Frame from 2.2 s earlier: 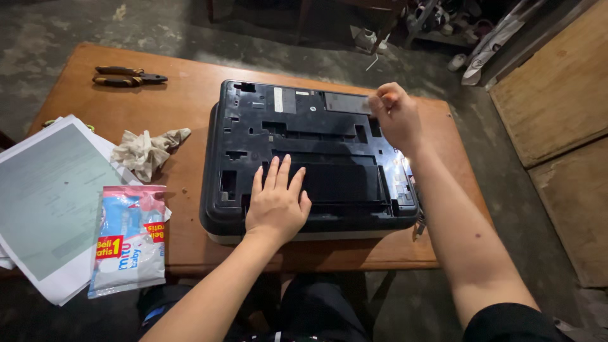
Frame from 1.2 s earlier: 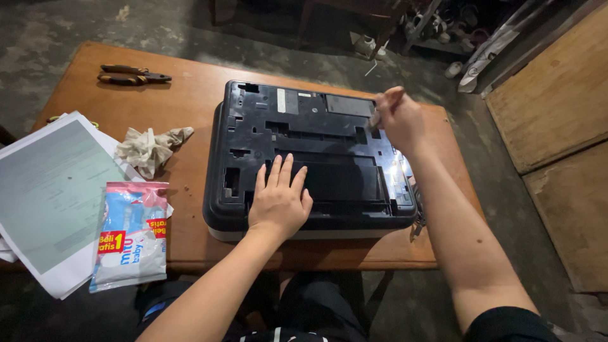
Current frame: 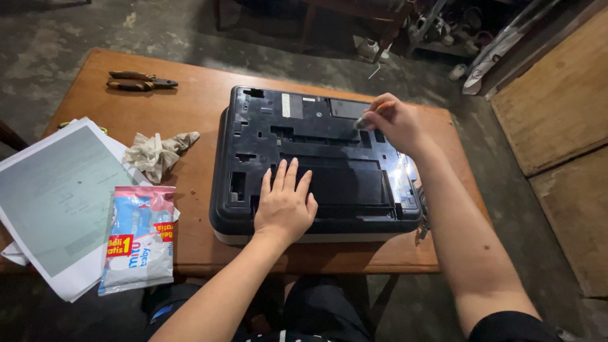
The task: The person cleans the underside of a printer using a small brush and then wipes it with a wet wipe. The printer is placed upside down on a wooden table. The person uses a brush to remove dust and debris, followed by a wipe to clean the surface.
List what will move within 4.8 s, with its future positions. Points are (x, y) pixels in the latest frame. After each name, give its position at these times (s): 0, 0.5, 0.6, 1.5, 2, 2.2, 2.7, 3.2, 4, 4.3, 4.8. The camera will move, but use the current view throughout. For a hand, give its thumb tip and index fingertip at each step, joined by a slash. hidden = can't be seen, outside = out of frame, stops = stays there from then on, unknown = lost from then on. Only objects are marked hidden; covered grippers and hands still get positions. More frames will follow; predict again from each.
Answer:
small paintbrush with orange handle: (372, 115) (375, 121) (380, 118) (380, 133) (395, 124) (408, 121) (372, 124) (322, 119) (323, 111) (313, 113) (307, 113)
right hand: (367, 112)/(370, 109) (371, 120)/(376, 111) (378, 106)/(382, 98) (383, 122)/(385, 117) (395, 113)/(403, 114) (408, 108)/(415, 107) (370, 120)/(376, 118) (325, 113)/(325, 110) (324, 101)/(329, 98) (307, 96)/(316, 93) (300, 101)/(308, 104)

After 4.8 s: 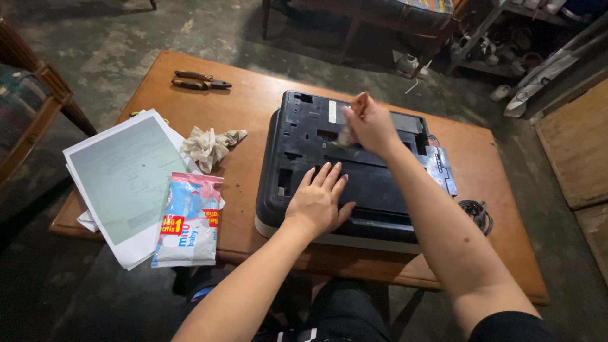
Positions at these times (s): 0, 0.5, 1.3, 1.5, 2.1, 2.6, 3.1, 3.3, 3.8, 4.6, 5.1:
small paintbrush with orange handle: (352, 121) (356, 119) (350, 120) (338, 117) (346, 96) (329, 81) (323, 83) (312, 85) (303, 83) (305, 87) (303, 110)
right hand: (348, 109)/(354, 112) (348, 102)/(358, 104) (345, 107)/(350, 111) (338, 109)/(339, 109) (344, 82)/(348, 84) (327, 72)/(331, 76) (324, 69)/(323, 72) (307, 78)/(309, 77) (300, 66)/(299, 73) (301, 79)/(302, 78) (298, 92)/(298, 98)

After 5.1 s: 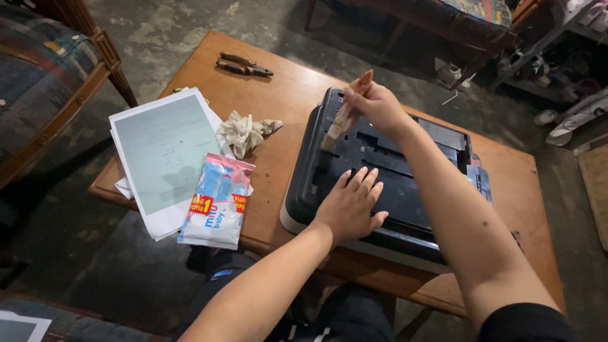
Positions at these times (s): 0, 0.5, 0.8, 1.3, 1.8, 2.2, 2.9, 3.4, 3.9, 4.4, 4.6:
small paintbrush with orange handle: (347, 110) (346, 111) (353, 112) (341, 154) (335, 170) (330, 159) (335, 171) (311, 171) (321, 122) (308, 125) (314, 97)
left hand: (384, 215)/(378, 182) (384, 216)/(377, 182) (382, 215)/(375, 182) (383, 213)/(376, 182) (381, 214)/(371, 189) (380, 214)/(364, 193) (378, 215)/(361, 196) (350, 244)/(360, 230) (322, 212)/(279, 180) stops
right hand: (346, 91)/(344, 97) (348, 101)/(346, 101) (356, 102)/(351, 103) (340, 142)/(336, 145) (336, 159)/(330, 163) (335, 155)/(331, 154) (329, 155)/(332, 158) (304, 157)/(311, 165) (313, 105)/(319, 110) (300, 107)/(305, 114) (305, 92)/(313, 92)

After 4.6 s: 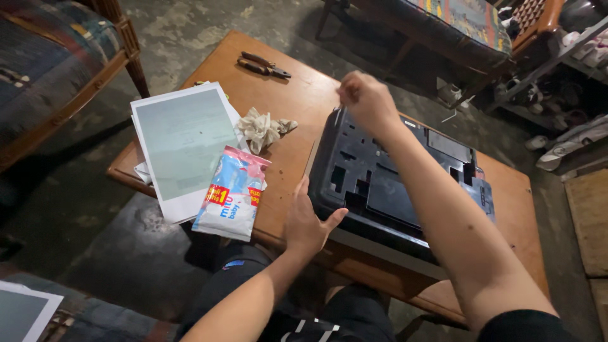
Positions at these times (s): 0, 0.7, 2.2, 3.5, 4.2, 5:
small paintbrush with orange handle: (345, 98) (327, 102) (351, 180) (387, 245) (398, 274) (505, 264)
left hand: (345, 212)/(303, 177) (345, 211)/(302, 178) (322, 229)/(301, 176) (330, 153)/(319, 143) (330, 152)/(321, 142) (331, 151)/(324, 143)
right hand: (338, 92)/(344, 93) (318, 98)/(326, 95) (345, 169)/(347, 173) (386, 253)/(387, 245) (390, 283)/(391, 278) (522, 265)/(518, 259)

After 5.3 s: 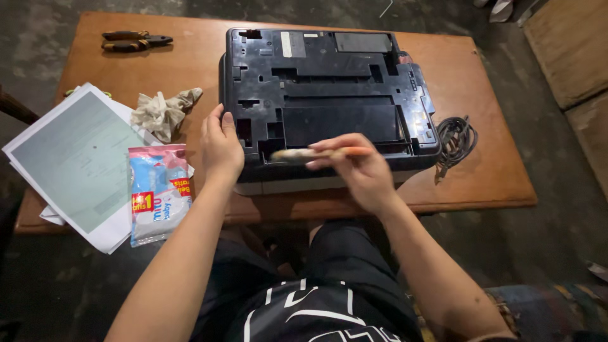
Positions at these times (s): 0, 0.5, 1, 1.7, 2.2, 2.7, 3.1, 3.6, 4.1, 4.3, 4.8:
small paintbrush with orange handle: (321, 154) (348, 136) (339, 149) (424, 130) (458, 128) (464, 154) (493, 163) (469, 177) (500, 127) (468, 109) (477, 114)
right hand: (338, 154)/(332, 148) (361, 140)/(355, 134) (348, 154)/(344, 149) (433, 123)/(431, 119) (457, 124)/(460, 121) (480, 141)/(478, 139) (514, 163)/(511, 160) (491, 173)/(485, 170) (526, 105)/(522, 107) (490, 98)/(487, 98) (496, 90)/(490, 96)

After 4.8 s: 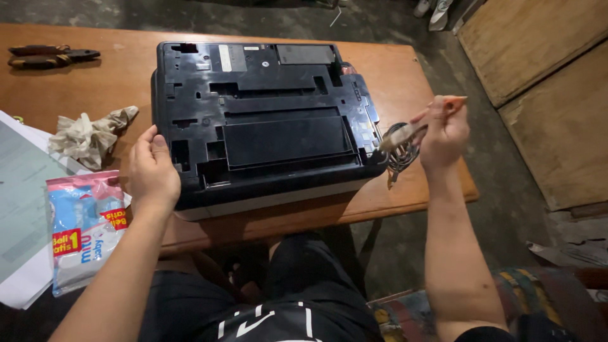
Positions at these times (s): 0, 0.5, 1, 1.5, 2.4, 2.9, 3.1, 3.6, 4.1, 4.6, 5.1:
small paintbrush with orange handle: (421, 124) (418, 130) (389, 133) (387, 137) (393, 167) (415, 143) (406, 85) (396, 77) (400, 93) (378, 66) (369, 79)
left hand: (157, 137)/(155, 131) (157, 137)/(154, 132) (157, 137)/(154, 131) (159, 136)/(156, 131) (169, 139)/(154, 130) (173, 138)/(156, 129) (167, 138)/(151, 129) stops
right hand: (435, 101)/(431, 106) (431, 102)/(428, 105) (402, 118)/(402, 117) (390, 119)/(392, 122) (408, 132)/(403, 145) (451, 110)/(434, 124) (434, 59)/(423, 70) (406, 43)/(403, 58) (405, 68)/(401, 79) (385, 45)/(384, 51) (379, 51)/(374, 60)

